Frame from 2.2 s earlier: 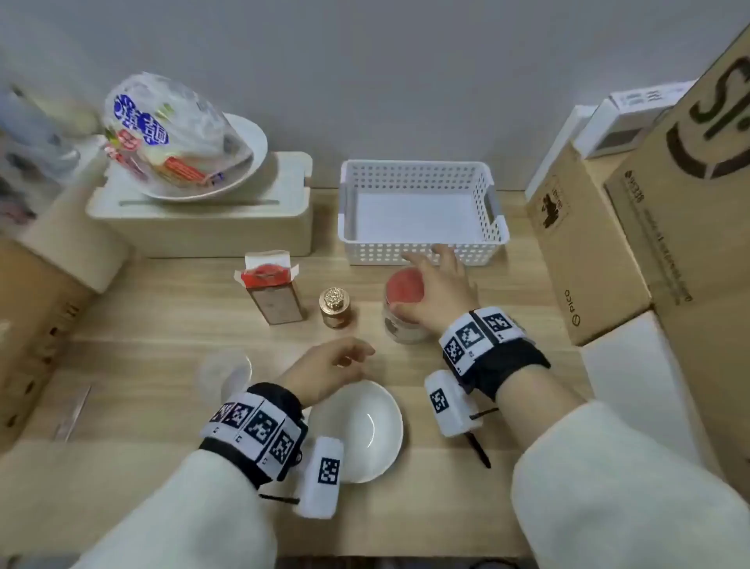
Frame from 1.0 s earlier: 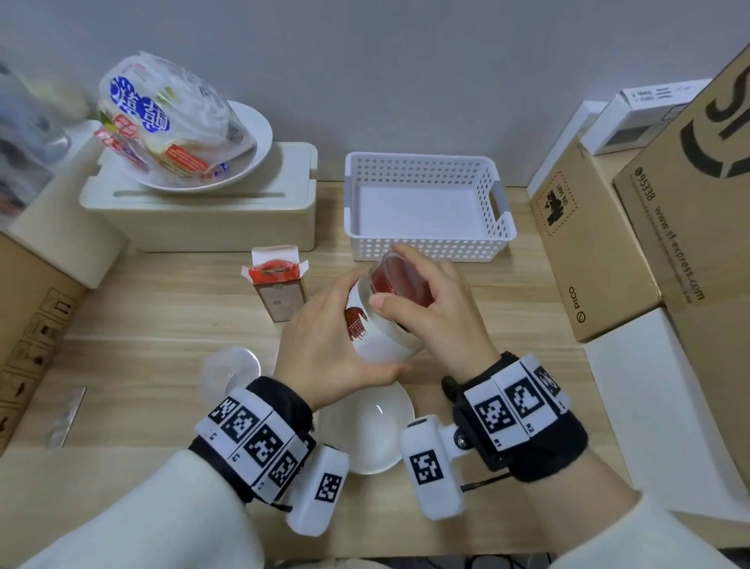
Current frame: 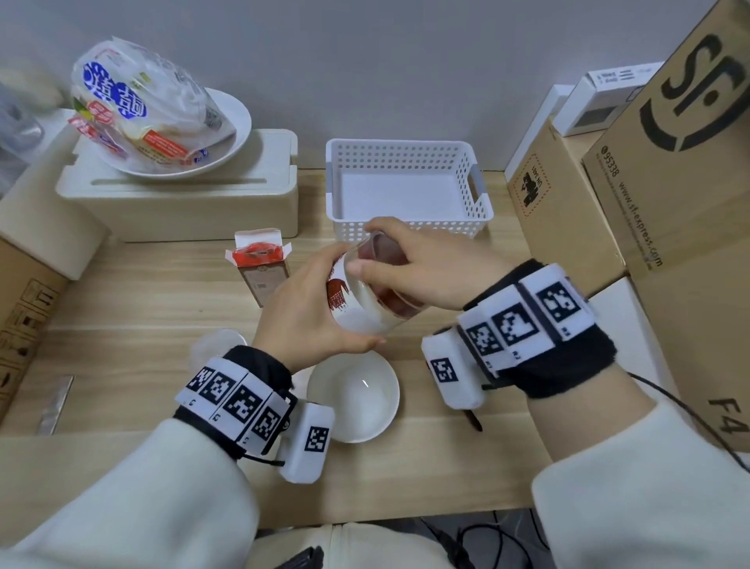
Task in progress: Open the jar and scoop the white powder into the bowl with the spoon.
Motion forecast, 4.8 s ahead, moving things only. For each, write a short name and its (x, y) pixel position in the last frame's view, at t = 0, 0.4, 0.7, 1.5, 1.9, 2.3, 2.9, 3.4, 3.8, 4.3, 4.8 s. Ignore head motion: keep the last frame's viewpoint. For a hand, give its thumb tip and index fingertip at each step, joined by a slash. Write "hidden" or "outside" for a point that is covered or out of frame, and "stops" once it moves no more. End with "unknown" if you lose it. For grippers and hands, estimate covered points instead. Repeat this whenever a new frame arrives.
glass jar of white powder: (357, 296) (351, 297) (347, 278) (348, 311) (349, 305) (348, 291) (332, 297) (352, 312) (347, 326) (328, 320) (320, 317)
red jar lid: (387, 276) (391, 275) (384, 256) (385, 280) (388, 275) (422, 239) (431, 300) (432, 307) stops
black plastic spoon: (471, 418) (471, 418) (471, 418) (471, 418) (471, 418) (471, 418) (471, 418) (444, 387) (452, 397) (375, 331) (233, 338)
left hand: (388, 342)/(358, 249) (370, 341)/(364, 246) (376, 326)/(362, 229) (368, 350)/(364, 256) (375, 351)/(367, 252) (355, 338)/(349, 249) (352, 345)/(308, 263) (371, 366)/(335, 277) (362, 384)/(332, 287) (340, 379)/(316, 275) (339, 374)/(314, 263)
right hand: (347, 266)/(357, 222) (402, 322)/(350, 267) (350, 238)/(358, 208) (388, 335)/(331, 256) (365, 313)/(348, 253) (415, 300)/(385, 222) (420, 323)/(445, 288) (449, 412)/(468, 396) (467, 402)/(471, 416) (444, 289)/(455, 288) (365, 308)/(383, 312)

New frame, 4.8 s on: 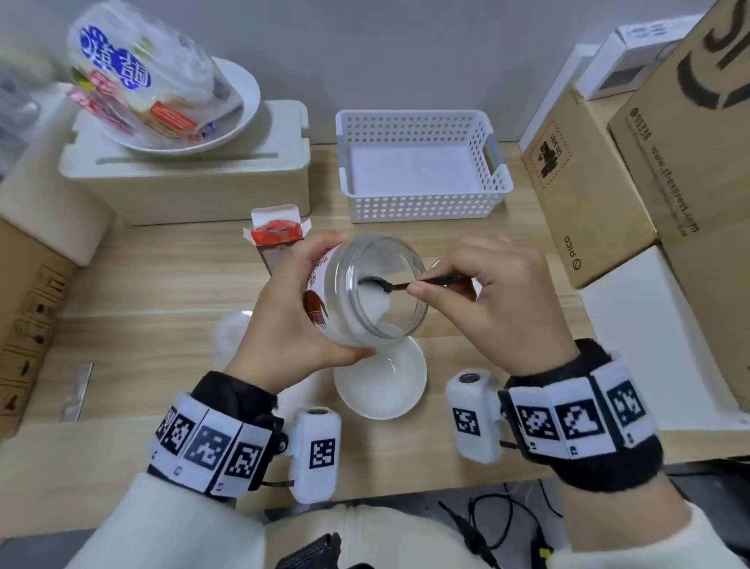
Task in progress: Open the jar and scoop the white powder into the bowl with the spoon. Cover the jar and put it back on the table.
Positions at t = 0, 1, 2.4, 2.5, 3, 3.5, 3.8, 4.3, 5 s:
glass jar of white powder: (357, 292) (351, 300) (313, 311) (315, 304) (331, 259) (352, 256) (369, 256) (381, 280) (403, 287)
red jar lid: (459, 283) (459, 283) (459, 283) (459, 283) (459, 283) (450, 279) (454, 241) (429, 235) (455, 223)
black plastic spoon: (410, 285) (421, 300) (425, 355) (441, 336) (405, 356) (393, 365) stops
left hand: (378, 351)/(351, 235) (372, 350)/(338, 247) (342, 364)/(284, 278) (345, 358)/(287, 271) (363, 317)/(303, 223) (379, 310)/(328, 219) (389, 312)/(353, 215) (424, 326)/(389, 222) (410, 324)/(440, 247)
right hand: (407, 281)/(423, 285) (432, 277)/(442, 298) (430, 363)/(434, 358) (451, 338)/(458, 338) (413, 339)/(415, 338) (434, 306)/(461, 253) (434, 284)/(478, 179) (404, 277)/(400, 183) (431, 270)/(405, 164)

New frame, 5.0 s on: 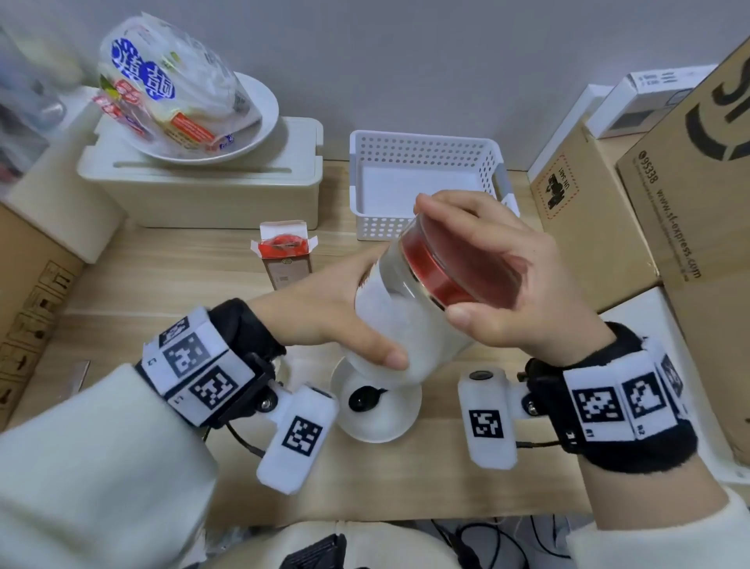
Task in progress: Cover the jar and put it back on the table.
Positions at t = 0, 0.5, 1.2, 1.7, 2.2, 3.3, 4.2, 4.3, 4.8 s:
glass jar of white powder: (404, 317) (402, 278) (388, 280) (383, 284) (373, 290) (396, 271) (382, 280) (386, 279) (416, 255)
red jar lid: (459, 264) (456, 237) (419, 244) (428, 269) (415, 269) (442, 239) (420, 253) (419, 245) (445, 227)
left hand: (409, 355)/(444, 279) (426, 344)/(404, 221) (407, 339)/(383, 227) (405, 350)/(383, 231) (404, 350)/(374, 234) (416, 329)/(407, 218) (405, 340)/(399, 226) (412, 334)/(404, 223) (436, 304)/(410, 210)
right hand: (433, 306)/(414, 198) (438, 261)/(444, 175) (382, 254)/(436, 183) (461, 236)/(420, 213) (437, 256)/(453, 149) (418, 290)/(413, 186) (407, 259)/(397, 178) (395, 249)/(388, 188) (428, 207)/(432, 193)

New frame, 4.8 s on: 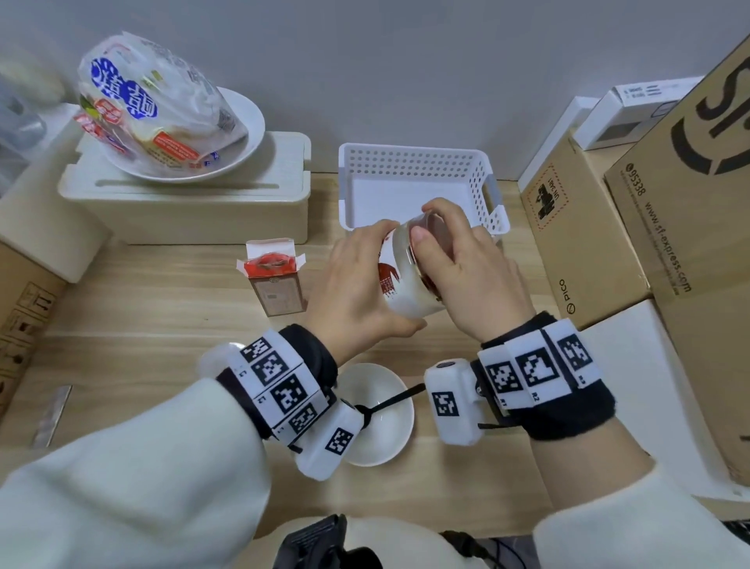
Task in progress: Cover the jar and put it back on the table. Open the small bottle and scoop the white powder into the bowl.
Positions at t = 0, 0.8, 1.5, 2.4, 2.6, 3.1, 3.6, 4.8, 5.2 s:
glass jar of white powder: (404, 276) (417, 305) (416, 329) stops
red jar lid: (432, 249) (426, 281) hidden (433, 296) stops
black plastic spoon: (387, 402) (387, 402) (387, 402) (387, 402) (387, 402) (387, 402) (387, 402) (399, 353) (368, 368)
small red bottle: hidden hidden (373, 305) (363, 355) (369, 356) (377, 335) (339, 358) (309, 360) (331, 365)
ornate gold bottle cap: hidden hidden (363, 274) (375, 350) (382, 349) (415, 323) (449, 388) (441, 425) (441, 425)
left hand: (426, 324)/(398, 228) (338, 293)/(351, 256) (383, 311)/(379, 264) (390, 376)/(387, 338) (393, 378)/(395, 340) (399, 371)/(399, 330) (372, 392)/(355, 340) (343, 395)/(325, 341) (357, 401)/(347, 345)
right hand: (415, 228)/(420, 212) (415, 315)/(410, 262) (363, 283)/(374, 258) (349, 344)/(369, 324) (355, 348)/(377, 324) (417, 290)/(421, 300) (457, 381)/(444, 376) (403, 353)/(389, 353) (370, 367)/(369, 373)

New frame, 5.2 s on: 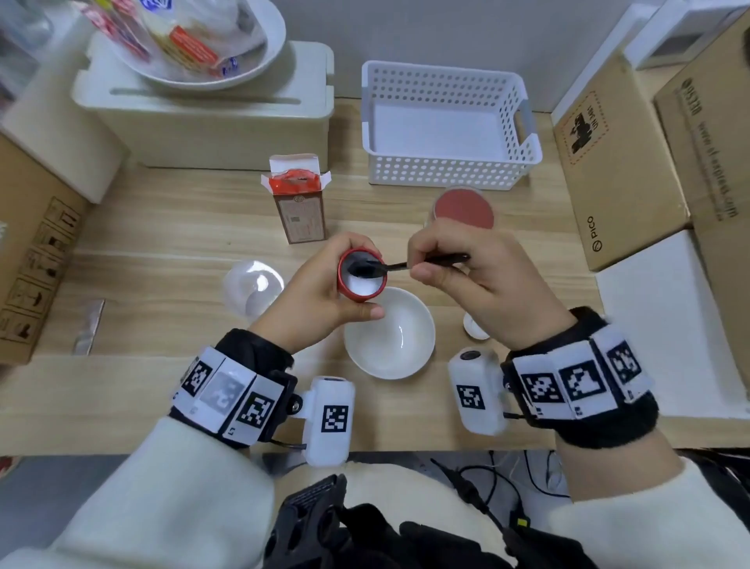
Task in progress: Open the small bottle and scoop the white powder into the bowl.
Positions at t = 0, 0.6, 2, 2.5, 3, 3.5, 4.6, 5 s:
black plastic spoon: (405, 265) (403, 267) (427, 332) (402, 328) stops
small red bottle: (361, 276) (361, 281) (346, 281) (377, 281) (402, 265) (403, 252) (385, 200) (376, 217)
ornate gold bottle cap: (473, 326) (473, 326) hidden (480, 324) (456, 248) (431, 232) (395, 173) (392, 188)
left hand: (385, 312)/(377, 255) (389, 317)/(377, 260) (379, 312)/(360, 264) (403, 314)/(391, 266) (430, 301)/(415, 244) (434, 281)/(416, 220) (423, 210)/(406, 164) (364, 206)/(358, 156)
right hand: (408, 262)/(406, 269) (405, 261)/(406, 267) (439, 338)/(444, 308) (465, 340)/(477, 307) (433, 275)/(444, 221) (433, 258)/(415, 201) (381, 174)/(387, 171) (375, 189)/(383, 183)

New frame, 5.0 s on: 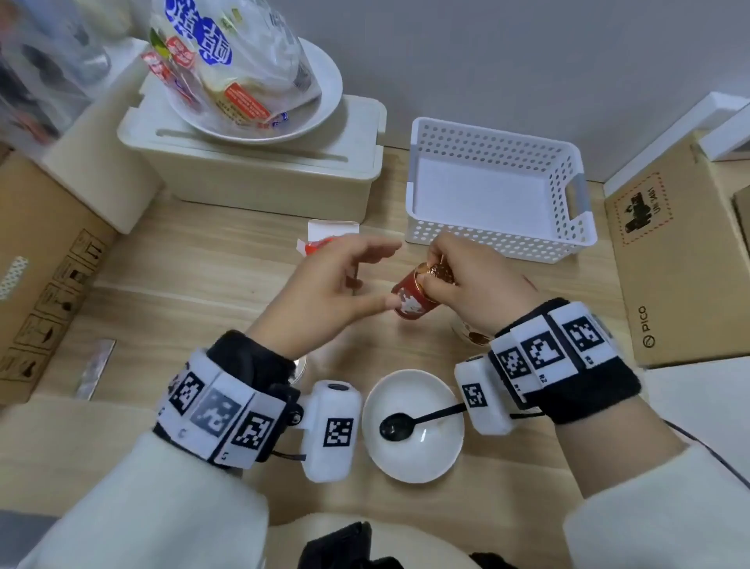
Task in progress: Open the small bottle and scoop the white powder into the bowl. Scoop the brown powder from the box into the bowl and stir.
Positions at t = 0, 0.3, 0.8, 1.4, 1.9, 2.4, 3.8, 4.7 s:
black plastic spoon: (424, 418) (424, 418) (424, 418) (407, 423) (453, 404) (561, 392) (478, 375) (514, 344)
small red bottle: (414, 297) (404, 312) (411, 314) (411, 314) (411, 314) hidden hidden hidden
ornate gold bottle cap: (437, 273) (413, 297) (417, 300) (417, 300) (417, 300) (417, 300) (417, 300) hidden
open red and brown carton: (328, 238) (328, 238) (335, 247) (372, 299) (360, 328) (389, 352) (397, 359) (395, 356)
left hand: (407, 299)/(408, 243) (279, 264)/(275, 207) (338, 265)/(340, 238) (374, 325)/(377, 293) (368, 354)/(368, 319) (385, 376)/(398, 342) (390, 390)/(403, 371) (388, 373)/(397, 363)
right hand: (418, 272)/(428, 266) (409, 299)/(412, 283) (463, 327)/(469, 316) (409, 419)/(410, 421) (458, 399)/(456, 401) (619, 399)/(583, 375) (501, 363)/(486, 372) (568, 349)/(538, 339)

